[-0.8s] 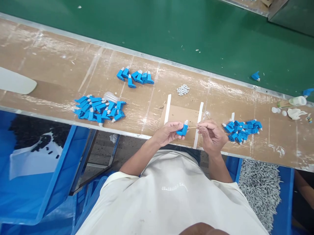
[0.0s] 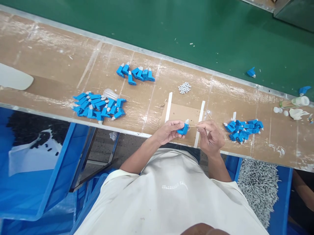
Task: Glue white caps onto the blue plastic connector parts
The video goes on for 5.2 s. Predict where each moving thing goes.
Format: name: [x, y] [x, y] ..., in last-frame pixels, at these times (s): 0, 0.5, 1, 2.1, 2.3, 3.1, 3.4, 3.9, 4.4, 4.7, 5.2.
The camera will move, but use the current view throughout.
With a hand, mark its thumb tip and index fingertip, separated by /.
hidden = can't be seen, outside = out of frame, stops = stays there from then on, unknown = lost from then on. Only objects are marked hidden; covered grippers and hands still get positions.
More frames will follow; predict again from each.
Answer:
blue plastic connector: [184, 129] [174, 122] [176, 122] [174, 117] [173, 118] [178, 120] [179, 121] [179, 120] [179, 123] [180, 124] [137, 85]
thin glue stick: [193, 126] [195, 118] [229, 114] hidden hidden hidden hidden hidden hidden hidden hidden
left hand: [185, 124]/[186, 129] [175, 119]/[175, 119] [174, 119]/[175, 120] [174, 115]/[175, 117] [175, 115]/[176, 117] [179, 117]/[182, 120] [181, 119]/[183, 121] [181, 119]/[183, 120] [183, 121]/[184, 124] [185, 122]/[183, 127] [138, 88]/[136, 87]
right hand: [201, 128]/[197, 128] [198, 122]/[194, 117] [232, 113]/[231, 114] [193, 87]/[192, 92] [196, 92]/[195, 93] [190, 120]/[189, 118] [187, 122]/[188, 121] [182, 123]/[186, 122] [185, 126]/[186, 120] [186, 126]/[185, 121] [207, 90]/[203, 88]

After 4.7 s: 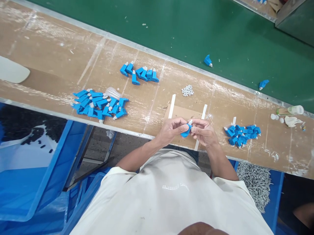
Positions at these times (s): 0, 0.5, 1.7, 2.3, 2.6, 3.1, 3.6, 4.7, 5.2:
blue plastic connector: [186, 130] [142, 86] stops
blue plastic connector: [208, 61] [208, 61] [181, 113] [181, 120] [179, 120] [184, 124] [188, 128] [170, 121] [166, 118]
thin glue stick: hidden hidden [197, 124] [190, 129] [190, 130] [197, 128] [193, 131] [199, 123] [196, 112]
left hand: [190, 127]/[186, 131] [142, 89]/[140, 87] [182, 113]/[181, 104] [180, 118]/[182, 112] [178, 117]/[180, 112] [181, 122]/[184, 118] [186, 126]/[189, 124] [169, 119]/[172, 116] [165, 119]/[169, 117]
right hand: [190, 131]/[188, 125] [212, 97]/[208, 93] [196, 126]/[195, 122] [192, 131]/[184, 131] [188, 133]/[184, 134] [204, 128]/[199, 129] [199, 133]/[195, 132] [209, 119]/[205, 120] [199, 117]/[197, 112]

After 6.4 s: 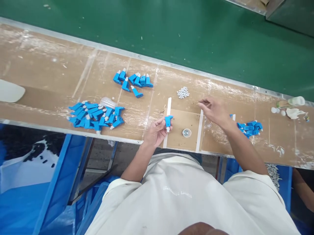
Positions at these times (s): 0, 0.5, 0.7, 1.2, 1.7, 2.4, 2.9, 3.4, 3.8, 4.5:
blue plastic connector: [168, 121] [171, 120] [172, 120] [171, 120] [170, 122] [173, 124] [176, 126] [176, 124] [178, 127] [157, 106]
blue plastic connector: [221, 91] [227, 118] stops
left hand: [166, 121]/[170, 115] [169, 120]/[173, 116] [170, 120]/[174, 118] [169, 119]/[173, 118] [170, 121]/[172, 119] [171, 124]/[176, 117] [173, 126]/[177, 121] [177, 130]/[175, 119] [179, 132]/[180, 123] [160, 110]/[158, 104]
right hand: [199, 104]/[197, 104] [188, 95]/[186, 97] [188, 95]/[187, 98] [182, 98]/[181, 99] [184, 100]/[182, 100] [179, 128]/[180, 128] [179, 131]/[180, 130] [177, 130]/[180, 132] [180, 133]/[182, 129] [182, 134]/[181, 127]

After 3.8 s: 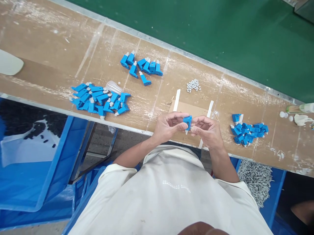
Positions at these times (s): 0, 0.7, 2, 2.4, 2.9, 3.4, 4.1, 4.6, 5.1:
blue plastic connector: [187, 122] [168, 97] [151, 79] stops
blue plastic connector: [236, 118] [236, 118] [237, 118] [211, 126] [187, 114] [183, 110] [192, 123] [194, 126] [194, 125]
thin glue stick: hidden hidden hidden hidden [196, 124] [196, 128] [207, 128] [203, 130] [201, 130]
left hand: [189, 128]/[189, 118] [170, 102]/[168, 95] [212, 138]/[215, 128] [213, 132]/[212, 117] [188, 116]/[187, 107] [183, 111]/[183, 103] [192, 122]/[194, 119] [194, 125]/[197, 122] [194, 125]/[197, 122]
right hand: [191, 129]/[191, 125] [192, 129]/[190, 122] [231, 120]/[232, 118] [218, 131]/[205, 135] [190, 126]/[191, 121] [198, 129]/[193, 128] [216, 126]/[211, 126] [210, 131]/[205, 129] [208, 132]/[203, 131]

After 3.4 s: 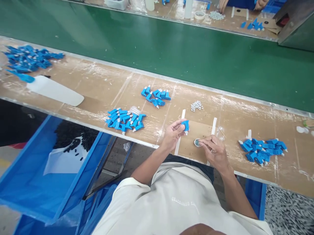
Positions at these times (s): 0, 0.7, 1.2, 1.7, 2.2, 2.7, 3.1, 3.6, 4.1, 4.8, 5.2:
blue plastic connector: [185, 125] [195, 136] [196, 139] [196, 138] [192, 136] [187, 132] [187, 133] [185, 131] [190, 136] stops
thin glue stick: [200, 142] [209, 141] [204, 142] [202, 142] [206, 140] [209, 116] hidden hidden hidden hidden hidden
small white cap: hidden hidden hidden hidden hidden hidden hidden [204, 129] [198, 144] [196, 144] [193, 144]
left hand: [186, 126]/[186, 121] [194, 135]/[197, 133] [196, 137]/[200, 137] [196, 137]/[199, 136] [191, 135]/[194, 134] [185, 133]/[188, 132] [186, 132]/[189, 131] [184, 131]/[189, 130] [188, 136]/[194, 133] [189, 135]/[194, 131] [190, 136]/[192, 130]
right hand: [202, 143]/[197, 142] [217, 139]/[213, 139] [210, 143]/[206, 141] [209, 144]/[204, 143] [214, 140]/[210, 139] [210, 117]/[209, 116] [203, 109]/[199, 111] [200, 123]/[201, 122] [199, 142]/[200, 138] [198, 140]/[197, 140] [196, 141]/[196, 142]

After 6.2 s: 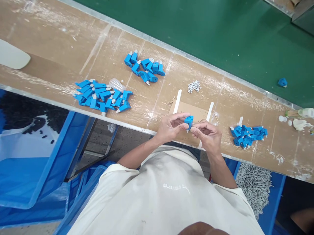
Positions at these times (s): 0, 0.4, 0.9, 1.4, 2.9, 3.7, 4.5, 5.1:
blue plastic connector: [189, 121] [192, 125] [192, 128] [142, 68] hidden hidden hidden hidden
blue plastic connector: hidden hidden hidden hidden [215, 118] [187, 119] [188, 122] [194, 127]
left hand: [191, 126]/[190, 116] [194, 131]/[195, 120] [195, 135]/[195, 125] [151, 72]/[145, 66] [217, 128]/[212, 115] [190, 123]/[179, 119] [189, 122]/[190, 121] [195, 126]/[193, 130]
right hand: [190, 128]/[193, 129] [194, 131]/[196, 131] [192, 134]/[195, 134] [218, 136]/[217, 137] [209, 127]/[216, 121] [197, 130]/[196, 129] [206, 128]/[203, 129] [211, 134]/[208, 132]

